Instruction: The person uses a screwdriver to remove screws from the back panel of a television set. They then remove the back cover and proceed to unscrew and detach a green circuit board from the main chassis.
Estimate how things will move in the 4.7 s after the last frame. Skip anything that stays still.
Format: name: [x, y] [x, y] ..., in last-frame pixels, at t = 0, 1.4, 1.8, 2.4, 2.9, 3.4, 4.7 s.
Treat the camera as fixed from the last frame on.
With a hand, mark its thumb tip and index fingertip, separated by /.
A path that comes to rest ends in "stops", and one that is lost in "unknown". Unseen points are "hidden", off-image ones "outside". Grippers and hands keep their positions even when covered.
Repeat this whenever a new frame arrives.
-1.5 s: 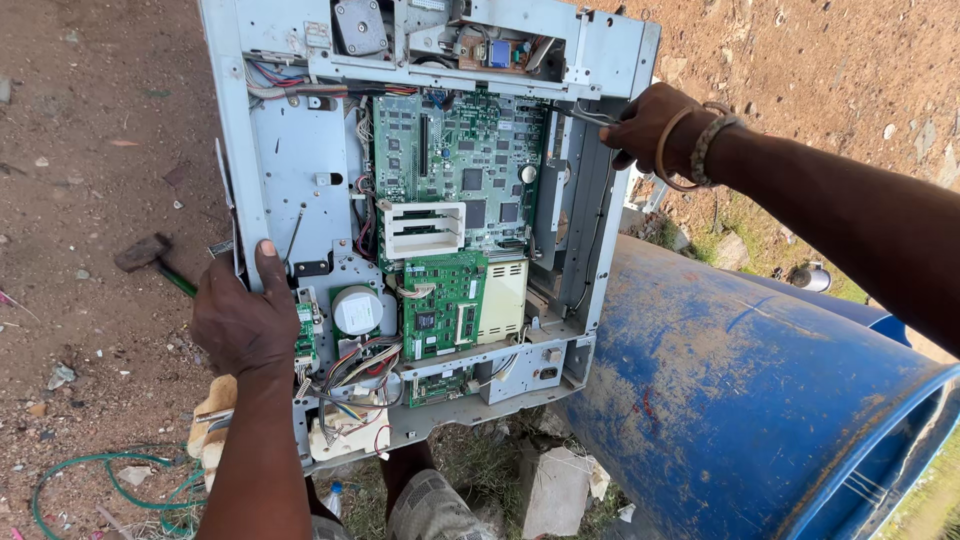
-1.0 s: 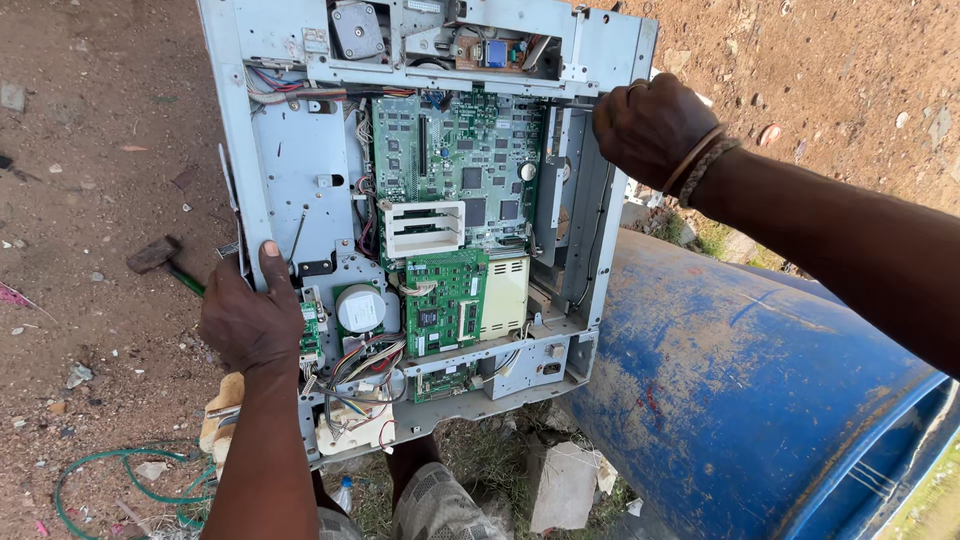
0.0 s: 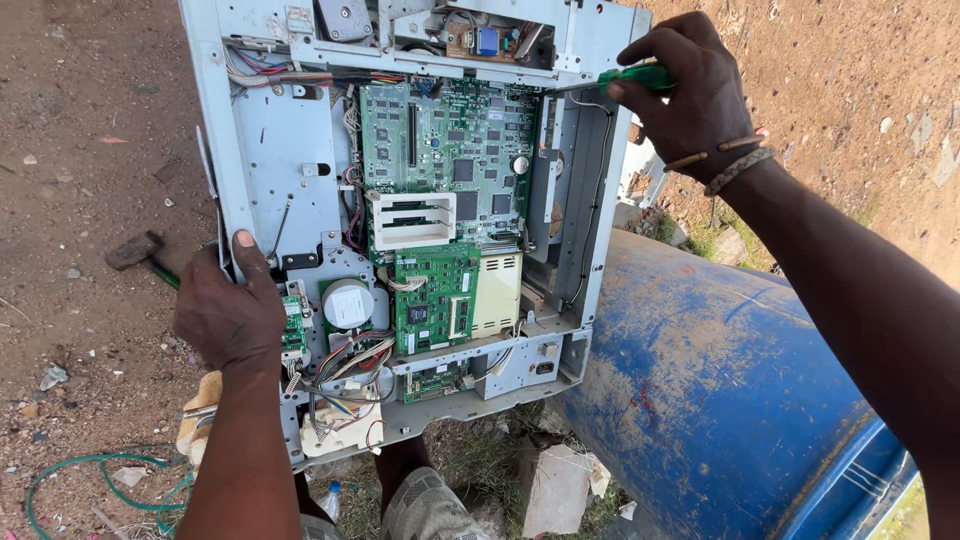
green-handled screwdriver: [612, 79] [618, 88] [613, 84] [590, 118] [488, 242] [459, 126] [506, 244]
left hand: [244, 234]/[231, 257] [244, 230]/[234, 254] [241, 234]/[231, 253] [243, 233]/[229, 264] [240, 237]/[222, 251] [243, 234]/[224, 260] [414, 179]/[342, 75]
right hand: [614, 86]/[631, 65] [627, 97]/[650, 73] [629, 90]/[651, 70] [627, 131]/[635, 121] [509, 274]/[517, 252] [482, 148]/[492, 126] [507, 273]/[522, 255]

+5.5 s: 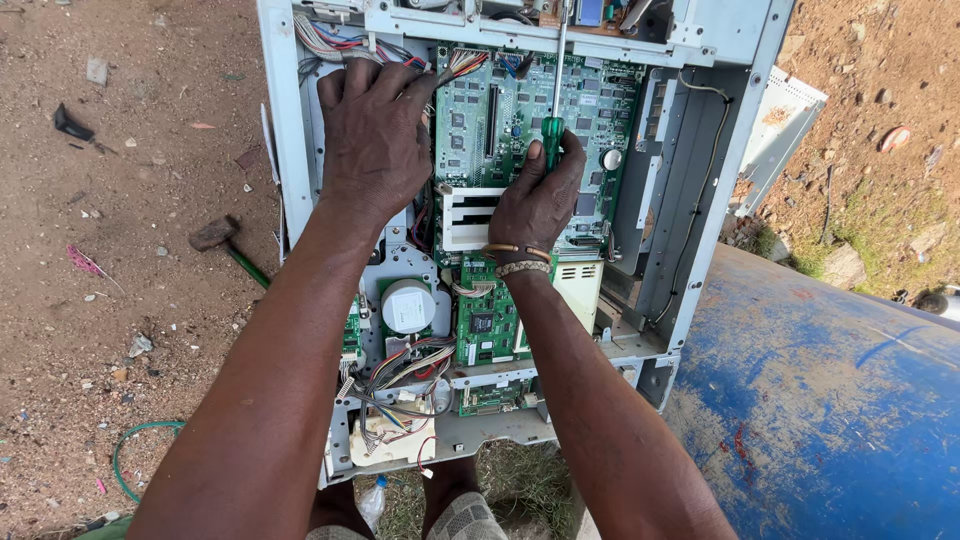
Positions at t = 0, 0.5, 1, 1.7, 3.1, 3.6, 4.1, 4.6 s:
green-handled screwdriver: [555, 108] [580, 109] [546, 34] [557, 34] [497, 21] [496, 19] [502, 31] [479, 45]
grey metal chassis with green circuit boards: [492, 219] [490, 211] [482, 209] [481, 211] [453, 199] [451, 194] [447, 208] [456, 207]
left hand: [426, 121]/[433, 72] [408, 176]/[408, 96] [407, 173]/[406, 104] [411, 179]/[408, 109] [414, 171]/[406, 91] [407, 169]/[401, 93] [409, 174]/[395, 113] [416, 191]/[406, 115]
right hand: [540, 141]/[565, 129] [593, 135]/[608, 104] [562, 54]/[573, 26] [578, 40]/[586, 19] [490, 34]/[550, 49] [500, 26]/[533, 54] [564, 44]/[589, 29] [523, 74]/[538, 32]

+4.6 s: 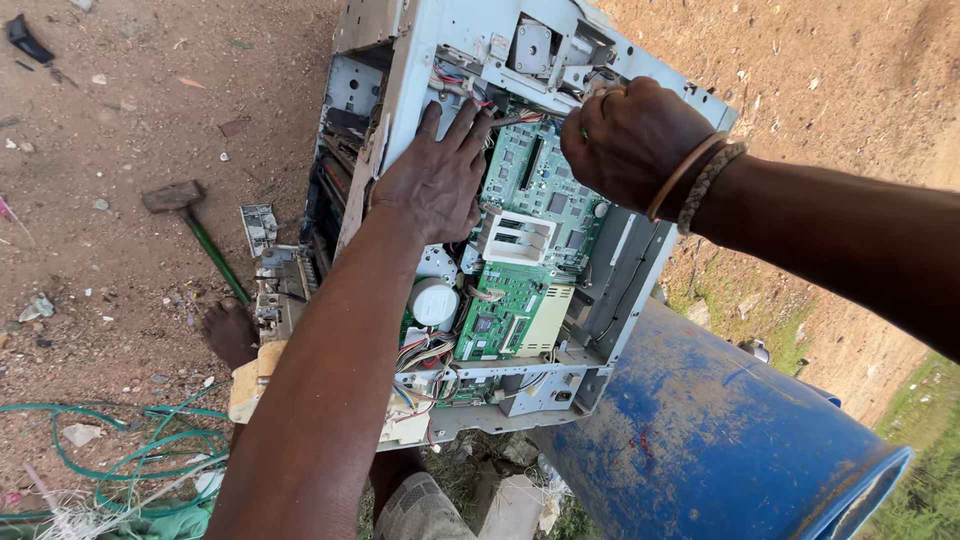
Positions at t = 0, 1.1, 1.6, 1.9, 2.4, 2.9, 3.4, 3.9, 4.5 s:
green-handled screwdriver: [561, 118] [596, 120] [554, 125] [571, 111] [587, 117] [602, 122] [616, 127] [696, 164] [650, 257]
grey metal chassis with green circuit boards: [499, 234] [515, 243] [520, 243] [506, 238] [502, 237] [505, 235] [520, 237] [524, 243] [487, 232]
left hand: [469, 215]/[468, 150] [465, 215]/[469, 152] [477, 210]/[480, 147] [462, 207]/[456, 153] [454, 208]/[461, 150] [458, 198]/[466, 147] [457, 215]/[459, 150] [463, 209]/[472, 143] [464, 202]/[477, 136]
right hand: [591, 148]/[608, 122] [590, 117]/[623, 81] [569, 137]/[590, 132] [582, 145]/[582, 108] [571, 145]/[575, 122] [587, 120]/[593, 103] [615, 135]/[629, 122] [713, 215]/[728, 197] [655, 267]/[643, 271]

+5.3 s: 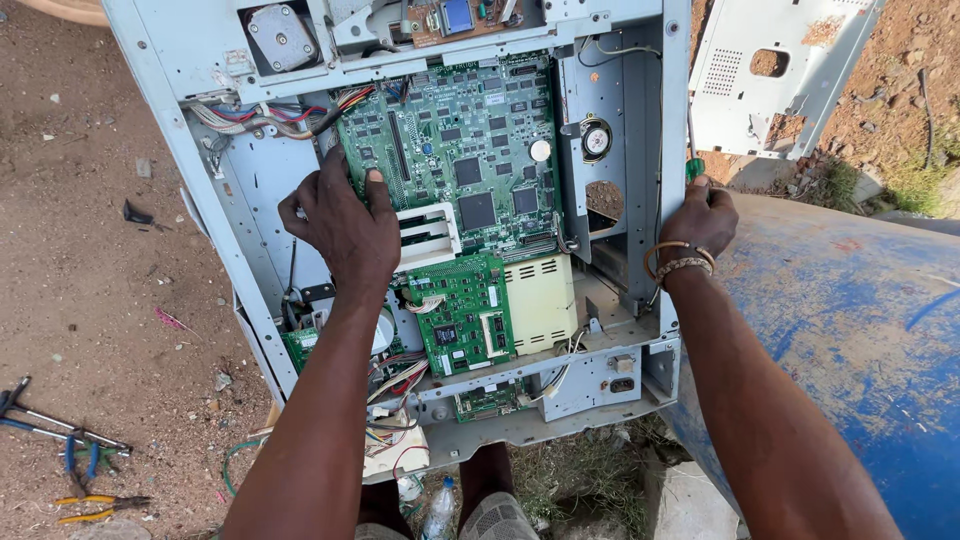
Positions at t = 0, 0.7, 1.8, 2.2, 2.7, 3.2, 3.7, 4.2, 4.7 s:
green-handled screwdriver: [694, 162] [695, 163] [683, 158] [688, 159] [650, 307] [605, 480] [600, 460] [571, 428] [558, 426]
left hand: [373, 164]/[339, 145] [371, 169]/[361, 163] [499, 281]/[489, 253] [509, 297]/[507, 258] [486, 394]/[487, 371] [289, 317]/[260, 312] [290, 306]/[272, 309] [294, 310]/[274, 307] [298, 310]/[273, 305]
right hand: [704, 177]/[694, 195] [706, 175]/[691, 194] [696, 170]/[684, 183] [702, 166]/[685, 182] [713, 157]/[708, 164] [627, 510]/[635, 493] [616, 497]/[632, 476] [582, 463]/[591, 437] [563, 458]/[576, 440]

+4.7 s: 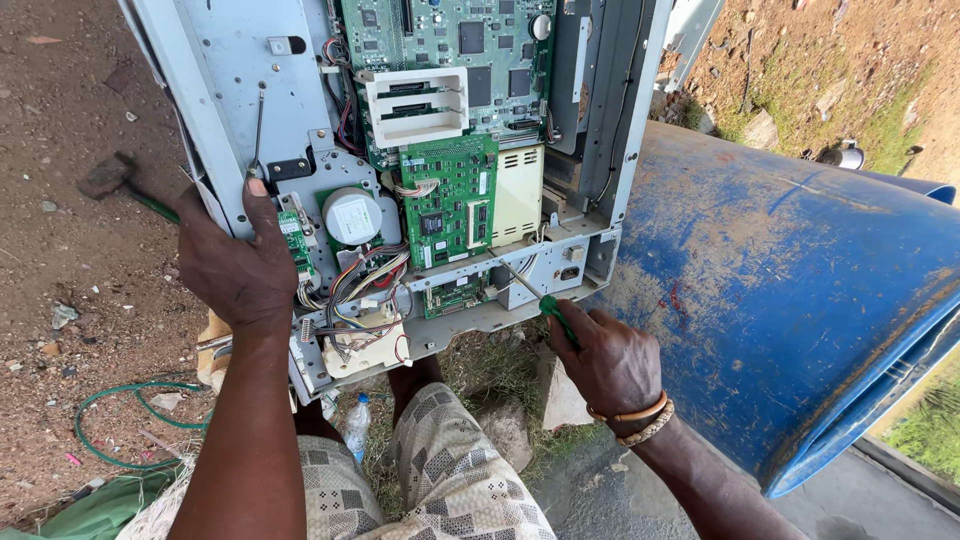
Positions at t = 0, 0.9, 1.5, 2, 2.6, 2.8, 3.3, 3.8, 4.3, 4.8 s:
green-handled screwdriver: [542, 297] [536, 278] [535, 290] [539, 293] [540, 309] [542, 312] [537, 300] [530, 291] [533, 294] [539, 296]
right hand: [550, 323]/[557, 307] [547, 303]/[550, 276] [555, 296]/[577, 277] [557, 318]/[568, 310] [550, 327]/[558, 312] [555, 331]/[571, 320] [548, 322]/[561, 312] [555, 322]/[553, 311] [551, 318]/[567, 312] [555, 329]/[576, 311]

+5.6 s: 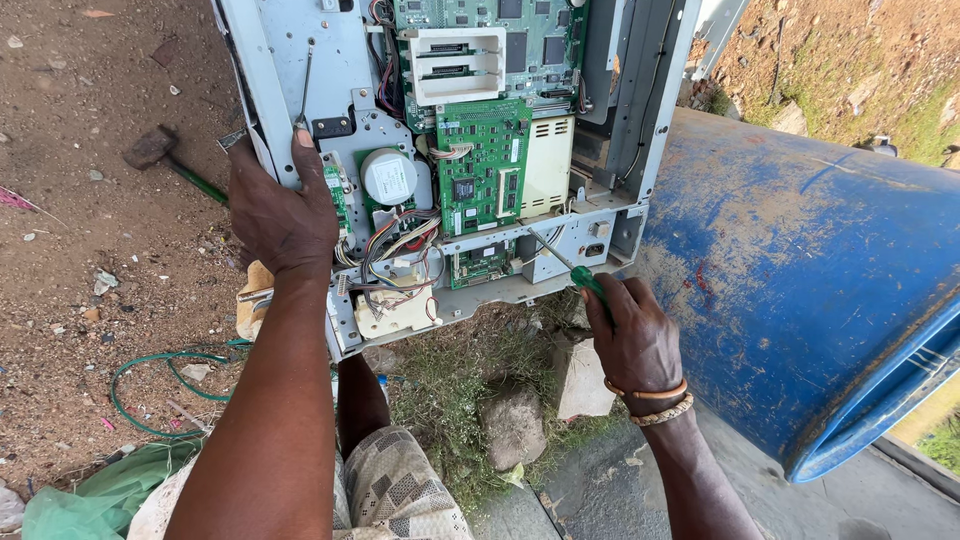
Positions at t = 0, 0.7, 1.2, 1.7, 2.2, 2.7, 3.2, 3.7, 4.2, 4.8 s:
green-handled screwdriver: [574, 270] [570, 263] [574, 266] [571, 269] [575, 267] [577, 267] [571, 261] [567, 259] [573, 259] [518, 313]
left hand: [305, 134]/[266, 145] [305, 138]/[263, 145] [304, 137]/[265, 147] [307, 137]/[265, 144] [305, 138]/[264, 148] [304, 135]/[264, 143] [304, 135]/[255, 136] stops
right hand: [586, 296]/[597, 281] [591, 288]/[606, 279] [579, 297]/[609, 263] [596, 295]/[598, 278] [593, 294]/[610, 284] [590, 291]/[610, 274] [575, 294]/[603, 250] [589, 278]/[586, 266] [590, 286]/[603, 275] [540, 339]/[548, 323]

